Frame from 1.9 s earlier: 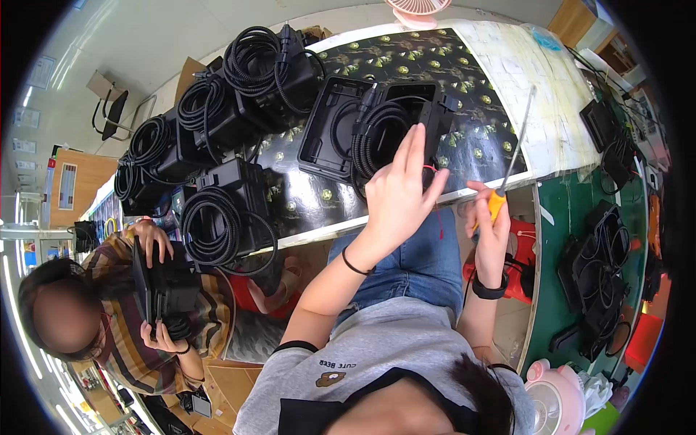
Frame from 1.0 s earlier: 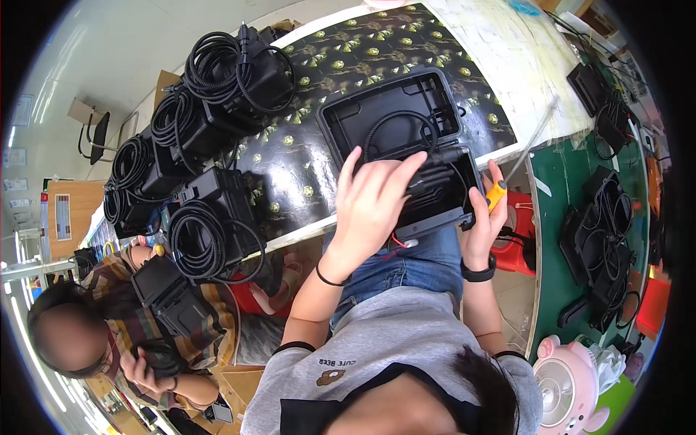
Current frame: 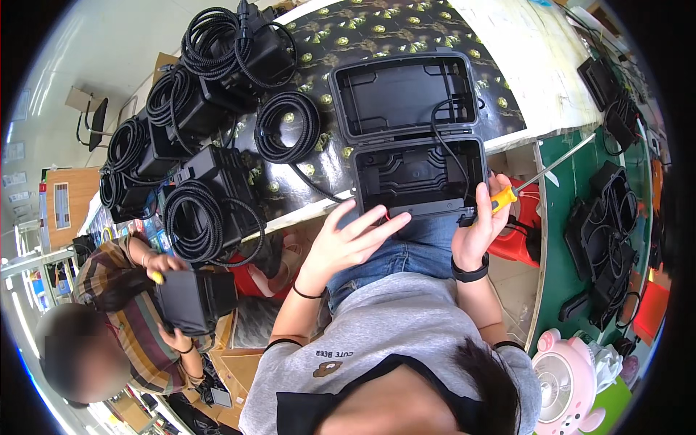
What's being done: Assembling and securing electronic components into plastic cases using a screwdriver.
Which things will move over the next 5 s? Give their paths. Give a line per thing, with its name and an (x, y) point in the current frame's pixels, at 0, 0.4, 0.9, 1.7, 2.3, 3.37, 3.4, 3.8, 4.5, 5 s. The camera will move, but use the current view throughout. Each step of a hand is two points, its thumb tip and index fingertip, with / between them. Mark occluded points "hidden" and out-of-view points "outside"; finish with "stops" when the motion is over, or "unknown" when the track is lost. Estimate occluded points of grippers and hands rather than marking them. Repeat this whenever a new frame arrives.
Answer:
yellow-handled screwdriver: (524, 186) (526, 185) (525, 184) (525, 180) (551, 154) (534, 65) (533, 66) (549, 104) (556, 130) (532, 85)
black hinged plastic case: (411, 141) (414, 140) (409, 139) (410, 138) (405, 154) (404, 102) (403, 102) (405, 128) (404, 137) (397, 116)
left hand: (379, 230)/(397, 223) (391, 231)/(397, 230) (397, 251)/(422, 233) (388, 179)/(391, 162) (438, 232)/(462, 178) (426, 164)/(420, 105) (417, 161)/(405, 104) (380, 186)/(367, 154) (380, 202)/(377, 182) (381, 188)/(367, 147)
right hand: (482, 186)/(499, 173) (483, 186)/(499, 176) (480, 185)/(497, 174) (478, 183)/(494, 175) (521, 153)/(512, 145) (504, 77)/(486, 72) (505, 76)/(487, 70) (522, 106)/(505, 100) (530, 129)/(513, 120) (505, 96)/(488, 90)

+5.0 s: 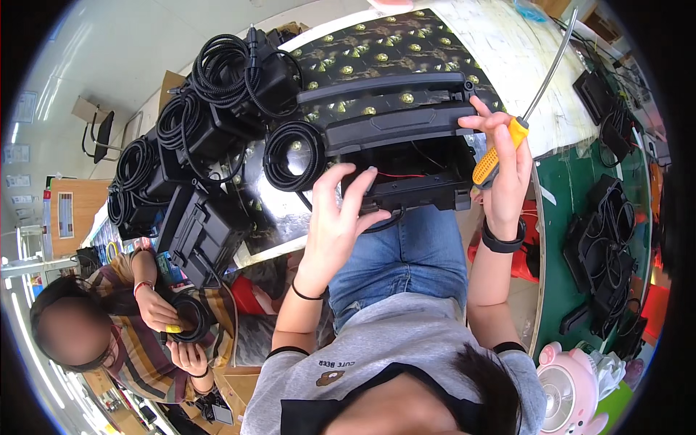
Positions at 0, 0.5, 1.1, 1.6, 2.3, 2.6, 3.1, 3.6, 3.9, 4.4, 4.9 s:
yellow-handled screwdriver: (527, 113) (511, 110) (519, 133) (495, 160) (447, 136) (431, 111) (448, 89) (440, 91) (437, 108) (431, 117) (430, 121)
black hinged plastic case: (400, 147) (401, 142) (403, 148) (401, 143) (395, 133) (387, 121) (394, 123) (394, 129) (387, 123) stops
left hand: (385, 214)/(372, 177) (381, 196)/(325, 170) (377, 187)/(353, 159) (376, 177)/(352, 154) (376, 155)/(357, 130) (393, 174)/(357, 110) (407, 176)/(374, 136) (403, 172)/(373, 140) (397, 171)/(366, 137) (387, 167)/(360, 134) (382, 164)/(358, 131)
right hand: (501, 125)/(485, 120) (488, 129)/(475, 128) (487, 148)/(478, 143) (475, 177)/(470, 160) (448, 154)/(451, 118) (439, 132)/(443, 92) (448, 107)/(454, 86) (445, 109)/(444, 88) (445, 128)/(434, 89) (443, 137)/(433, 96) (439, 139)/(431, 98)

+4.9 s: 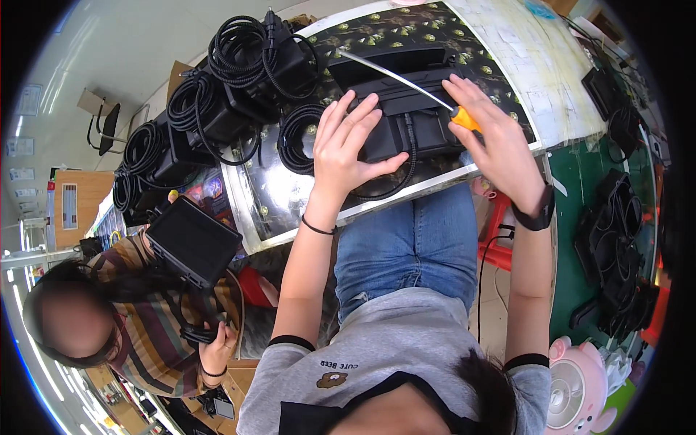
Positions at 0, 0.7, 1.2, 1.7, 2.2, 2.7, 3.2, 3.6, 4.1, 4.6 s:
yellow-handled screwdriver: (447, 105) (476, 133) (470, 182) (457, 186) (455, 185) (450, 191) (453, 188) (444, 189) (443, 193) (429, 196)
black hinged plastic case: (400, 109) (394, 100) (400, 100) (397, 99) (398, 99) (398, 100) (398, 99) (397, 98) (395, 96) (389, 94)
left hand: (398, 148)/(376, 114) (396, 143)/(370, 113) (381, 126)/(337, 91) (383, 129)/(338, 94) unknown
right hand: (456, 124)/(449, 83) (473, 152)/(481, 120) (484, 213)/(482, 185) (468, 219)/(468, 192) (465, 220)/(465, 190) (456, 226)/(459, 193) (463, 221)/(464, 190) (470, 215)/(444, 192) (450, 231)/(453, 193) (436, 232)/(433, 193)

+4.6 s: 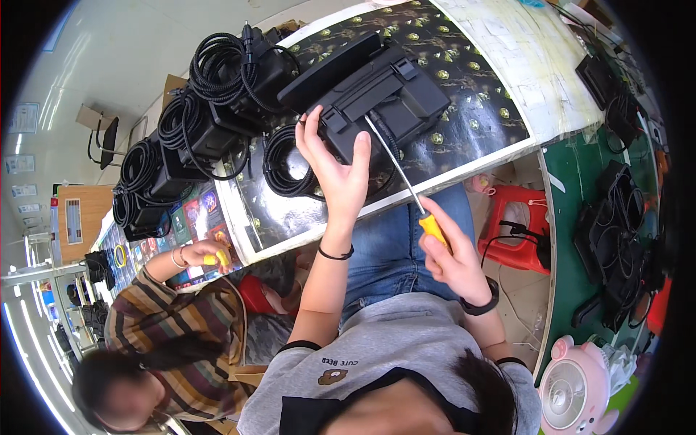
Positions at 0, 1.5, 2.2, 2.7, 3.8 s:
yellow-handled screwdriver: (418, 202) (492, 146) (487, 115) (485, 97) (484, 116)
black hinged plastic case: (372, 100) (389, 124) (393, 166) (395, 162) (387, 116)
coiled black cable: (289, 161) (289, 161) (289, 161) (289, 161) (264, 153)
left hand: (364, 135)/(316, 108) (371, 144)/(374, 106) (385, 186)/(403, 152) (404, 174)/(411, 139) (323, 207)/(280, 181)
right hand: (426, 239)/(422, 199) (475, 171)/(474, 149) (454, 138)/(467, 116) (460, 117)/(467, 100) (469, 137)/(468, 114)

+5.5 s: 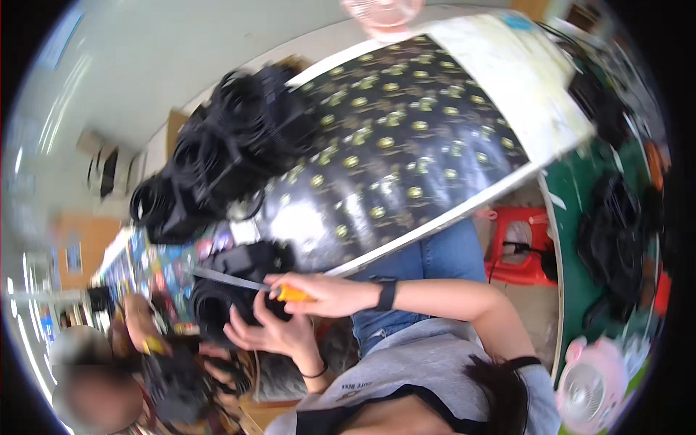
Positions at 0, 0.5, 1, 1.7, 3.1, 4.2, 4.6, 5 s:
yellow-handled screwdriver: (266, 288) (501, 137) (571, 99) (418, 127) (510, 164) (469, 195) (484, 129) (432, 116)
black hinged plastic case: (250, 277) (214, 265) (215, 280) stops
coiled black cable: (223, 308) (187, 292) stops
black hinged plastic case: (598, 107) (598, 107) (591, 101) (529, 135) (434, 171) (392, 209) (387, 221) (391, 218)
coiled black cable: hidden (621, 118) (602, 103) (525, 131) (345, 191) (283, 197) stops
left hand: (279, 294)/(259, 297) (224, 270)/(197, 270) (279, 268)/(266, 258) (356, 213)/(359, 192) (341, 215)/(311, 200) (384, 260)/(382, 235) (419, 281)/(400, 245) (412, 277)/(412, 247)
right hand: (290, 308)/(273, 288) (484, 134)/(482, 121) (567, 111)/(573, 106) (418, 166)/(415, 144) (492, 196)/(500, 170) (459, 229)/(462, 195) (469, 152)/(470, 134) (425, 151)/(432, 118)

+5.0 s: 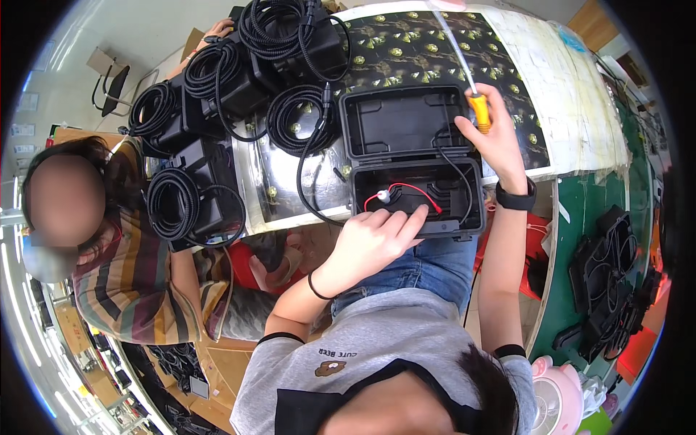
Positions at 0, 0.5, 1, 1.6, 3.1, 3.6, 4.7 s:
yellow-handled screwdriver: (473, 87) (542, 104) (534, 103) (528, 111) (542, 141) (516, 124) (504, 111)
black hinged plastic case: (411, 163) (438, 137) (427, 140) (425, 137) (423, 141) (420, 126) (427, 126)
left hand: (411, 237)/(420, 205) (402, 207)/(390, 196) (384, 217)/(396, 185) (400, 217)/(410, 193) (398, 200)/(368, 206) (378, 165)/(356, 150) (383, 83)/(394, 71)
right hand: (457, 116)/(472, 89) (494, 109)/(525, 98) (484, 117)/(517, 101) (480, 120)/(510, 112) (495, 153)/(519, 136) (480, 137)/(495, 127) (479, 119)/(487, 114)

